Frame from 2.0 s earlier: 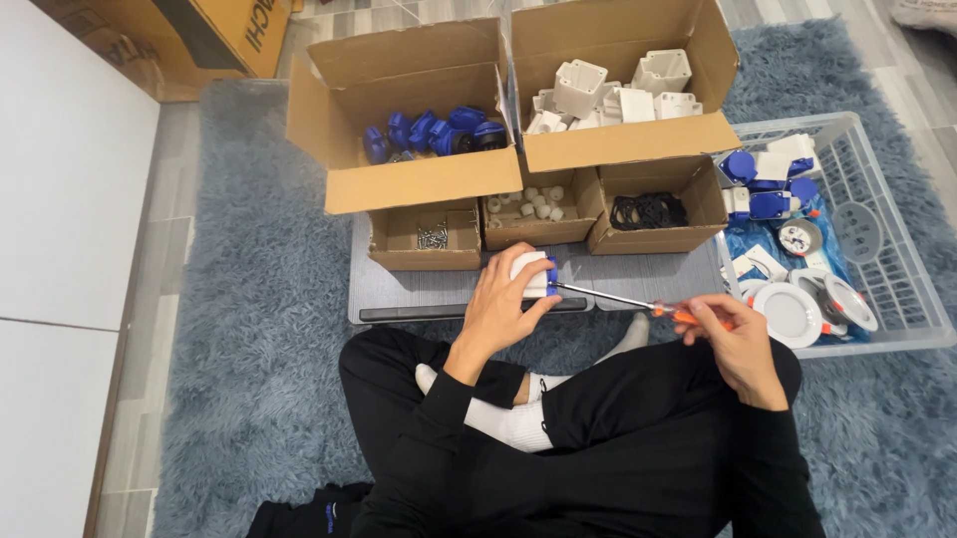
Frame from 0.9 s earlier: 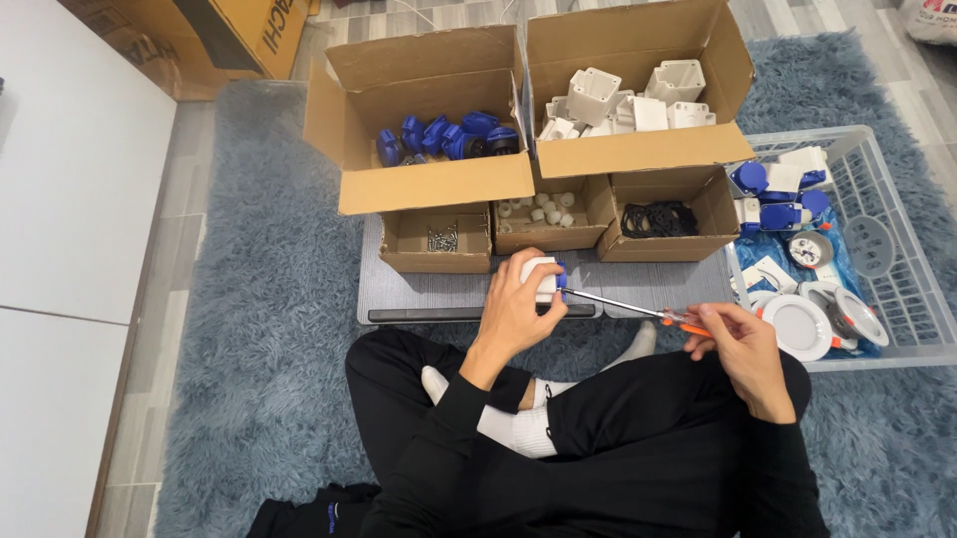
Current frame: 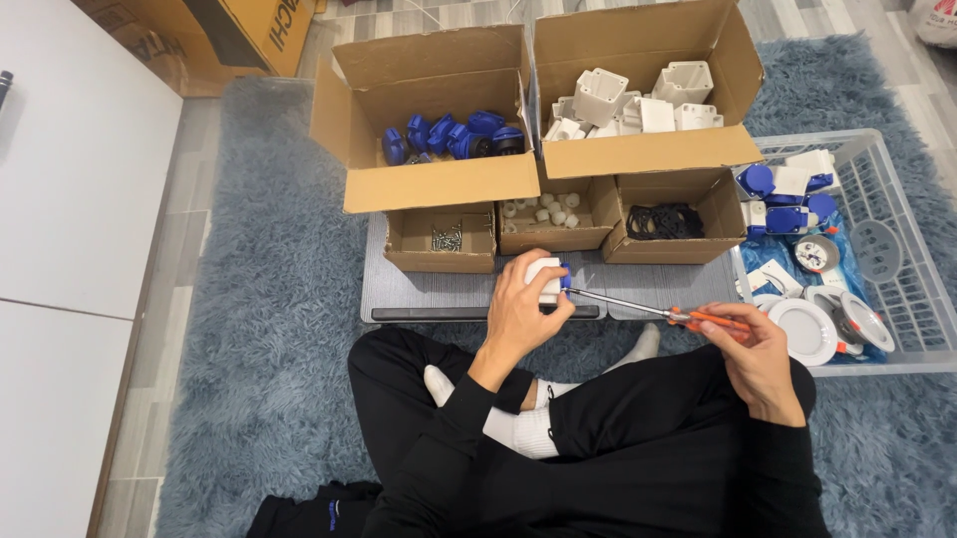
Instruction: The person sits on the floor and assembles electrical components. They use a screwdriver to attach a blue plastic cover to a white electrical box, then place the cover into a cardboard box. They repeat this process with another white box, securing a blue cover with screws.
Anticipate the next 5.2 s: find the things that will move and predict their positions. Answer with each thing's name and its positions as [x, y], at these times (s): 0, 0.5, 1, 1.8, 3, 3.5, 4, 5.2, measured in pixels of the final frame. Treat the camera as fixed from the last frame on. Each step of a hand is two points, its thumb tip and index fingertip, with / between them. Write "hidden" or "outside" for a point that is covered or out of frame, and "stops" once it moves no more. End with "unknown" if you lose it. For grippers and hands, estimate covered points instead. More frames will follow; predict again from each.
orange-handled screwdriver: [662, 312] [661, 310] [661, 309] [664, 311] [671, 302] [665, 300] [666, 301] [676, 293]
left hand: [561, 295]/[564, 275] [561, 295]/[564, 276] [561, 295]/[564, 276] [561, 296]/[564, 277] [561, 300]/[565, 280] [561, 300]/[564, 281] [563, 295]/[565, 279] [532, 285]/[522, 277]
right hand: [705, 328]/[709, 313] [704, 326]/[707, 313] [707, 323]/[707, 314] [705, 329]/[710, 316] [713, 318]/[718, 306] [708, 309]/[714, 290] [712, 308]/[714, 301] [730, 315]/[730, 301]

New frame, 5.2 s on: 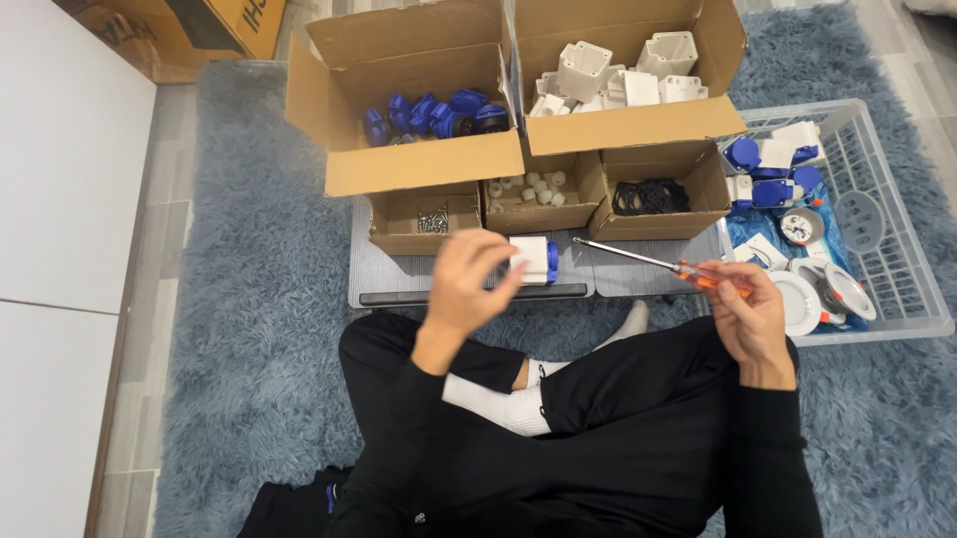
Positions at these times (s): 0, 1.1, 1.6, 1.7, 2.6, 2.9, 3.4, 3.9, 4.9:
orange-handled screwdriver: [667, 266] [663, 283] [654, 287] [655, 287] [652, 292] stops
left hand: [523, 259]/[512, 252] [556, 277]/[542, 260] [553, 279]/[556, 259] stops
right hand: [720, 285]/[721, 271] [725, 295]/[725, 287] [714, 294]/[714, 286] [714, 292]/[712, 284] [698, 296]/[691, 283] [695, 295]/[693, 287] [697, 288]/[687, 291] [698, 289]/[683, 290] [690, 310]/[697, 289]

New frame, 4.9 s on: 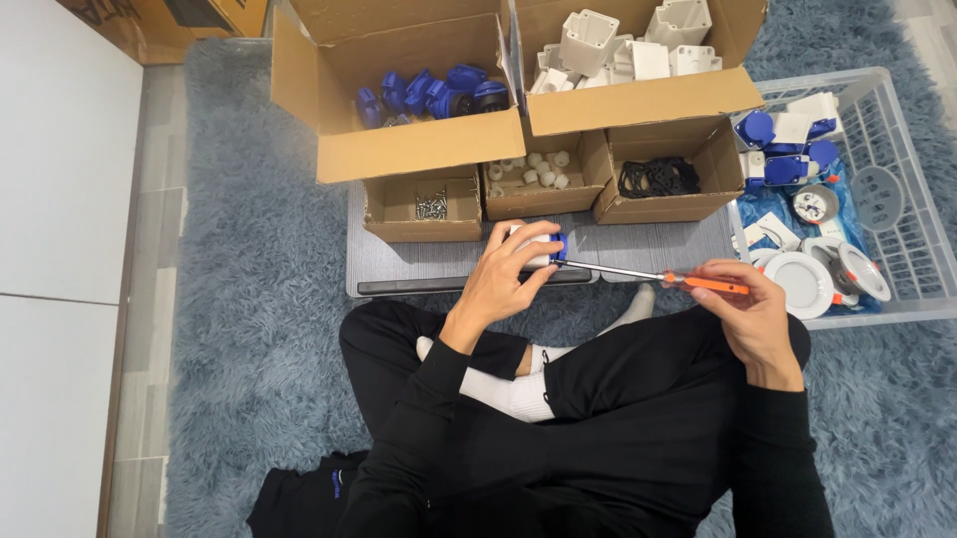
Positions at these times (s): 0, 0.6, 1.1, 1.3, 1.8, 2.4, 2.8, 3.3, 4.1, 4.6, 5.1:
orange-handled screwdriver: [655, 276] [655, 276] [655, 276] [653, 277] [653, 277] [655, 280] [660, 278] [666, 273] [638, 245] stops
left hand: [553, 265]/[561, 249] [554, 266]/[561, 249] [554, 266]/[561, 248] [553, 266]/[560, 249] [549, 264]/[559, 250] [548, 265]/[559, 247] [553, 261]/[555, 248] [549, 252]/[552, 249] [517, 249]/[510, 238] [553, 272]/[567, 236] [553, 272]/[561, 236]
right hand: [695, 293]/[703, 272] [695, 292]/[702, 273] [695, 294]/[702, 275] [696, 287]/[693, 273] [696, 295]/[701, 274] [699, 285]/[706, 271] [705, 298]/[709, 289] [713, 289]/[719, 276] [663, 257]/[672, 240] stops

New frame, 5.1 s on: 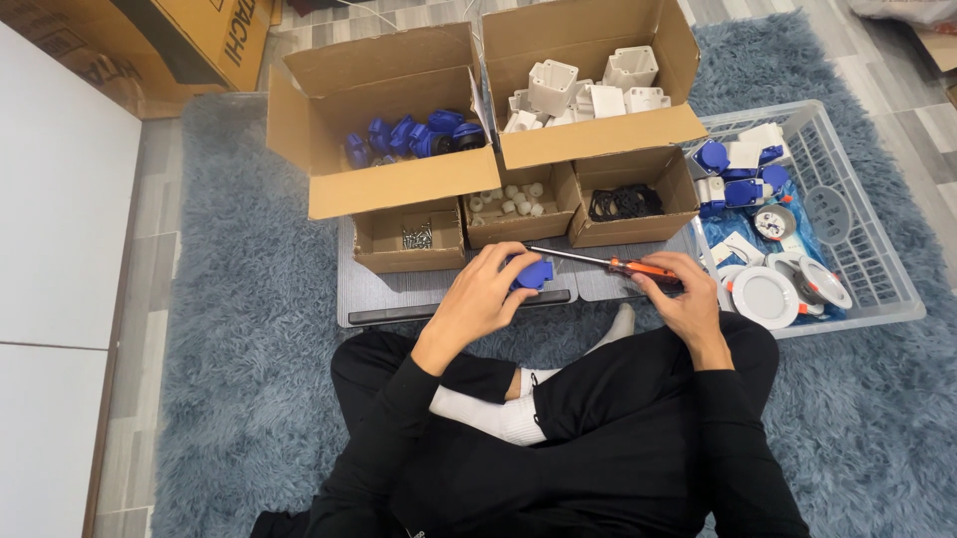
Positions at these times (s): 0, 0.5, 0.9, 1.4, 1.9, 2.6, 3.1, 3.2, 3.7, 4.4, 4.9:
orange-handled screwdriver: [606, 263] [605, 262] [605, 262] [611, 262] [608, 258] [608, 258] [608, 258] [608, 258] [606, 260] [585, 345] [558, 365]
blue socket cover with flip lid: [534, 275] [525, 270] [527, 269] [527, 265] [557, 310] [502, 302] [473, 309] [479, 312] [494, 320] [497, 302] [513, 308]
left hand: [533, 292]/[538, 258] [528, 289]/[546, 256] [526, 293]/[541, 260] [530, 283]/[541, 249] [558, 328]/[564, 283] [497, 316]/[500, 277] [461, 324]/[460, 280] [467, 328]/[466, 283] [497, 345]/[477, 308] [511, 326]/[499, 276] [498, 297]/[514, 290]
right hand: [634, 275]/[641, 262] [634, 275]/[641, 262] [634, 274]/[640, 263] [638, 272]/[644, 259] [575, 316]/[570, 299] [589, 319]/[583, 328] [676, 196]/[689, 175] [660, 217]/[673, 195] [581, 263]/[581, 248] [591, 356]/[582, 329] [564, 381]/[554, 347]

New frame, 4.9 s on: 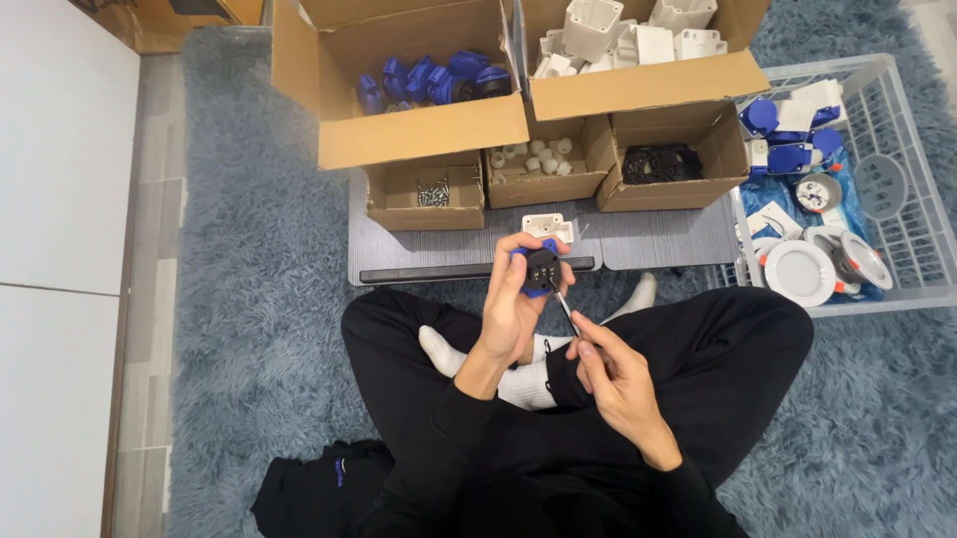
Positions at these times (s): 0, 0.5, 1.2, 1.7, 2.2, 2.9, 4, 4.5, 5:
orange-handled screwdriver: [580, 333] [590, 330] [583, 361] [577, 343] [590, 333] [579, 342] [571, 372] [583, 360] [691, 257]
blue socket cover with flip lid: [538, 271] [540, 270] [546, 274] [538, 275] [547, 271] [538, 272] [543, 280] [517, 281] [493, 288]
left hand: [522, 258]/[539, 251] [538, 262]/[545, 258] [525, 257]/[541, 261] [518, 258]/[532, 264] [531, 257]/[544, 260] [516, 254]/[533, 257] [523, 267]/[539, 268] [499, 276]/[513, 268] [472, 288]/[485, 259]
right hand: [584, 349]/[576, 313] [591, 343]/[580, 315] [586, 343]/[570, 316] [579, 345]/[565, 315] [591, 340]/[578, 310] [578, 342]/[563, 316] [568, 351]/[552, 325] [581, 353]/[559, 329] [676, 256]/[651, 237]

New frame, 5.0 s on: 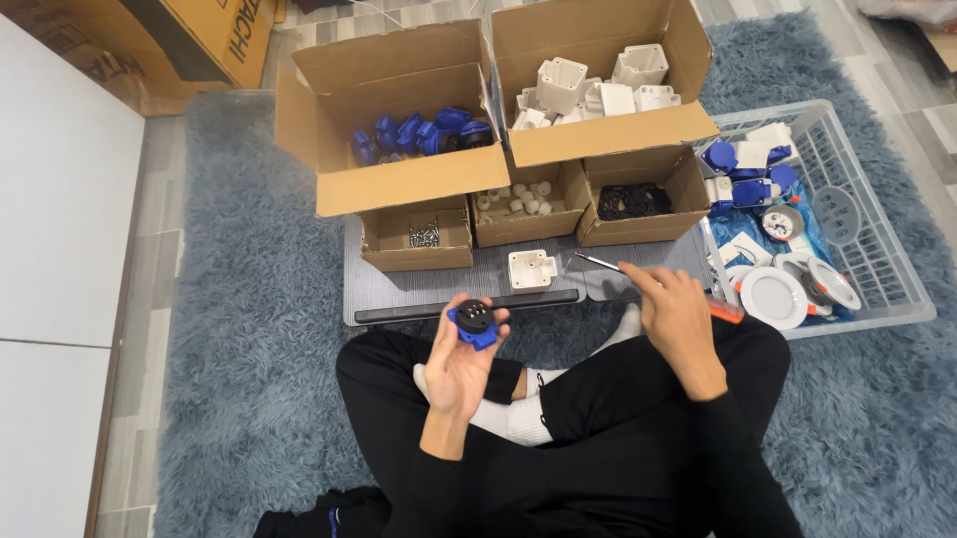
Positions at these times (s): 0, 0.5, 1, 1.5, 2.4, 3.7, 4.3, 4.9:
orange-handled screwdriver: [658, 285] [645, 266] stops
blue socket cover with flip lid: [474, 323] [511, 337] [536, 355] [532, 368] [540, 372] [532, 364] [527, 365] [519, 371]
left hand: [453, 324]/[465, 295] [486, 335]/[502, 317] [521, 349]/[535, 334] [513, 344]/[542, 339] [513, 343]/[540, 360] [520, 353]/[538, 348] [542, 381]/[539, 345] [542, 385]/[532, 346]
right hand: [645, 285]/[621, 269] [628, 269]/[609, 262] [530, 393]/[540, 340] [520, 392]/[534, 348] [583, 325]/[563, 327] [521, 393]/[538, 342] [541, 369]/[540, 336] [535, 372]/[529, 350]

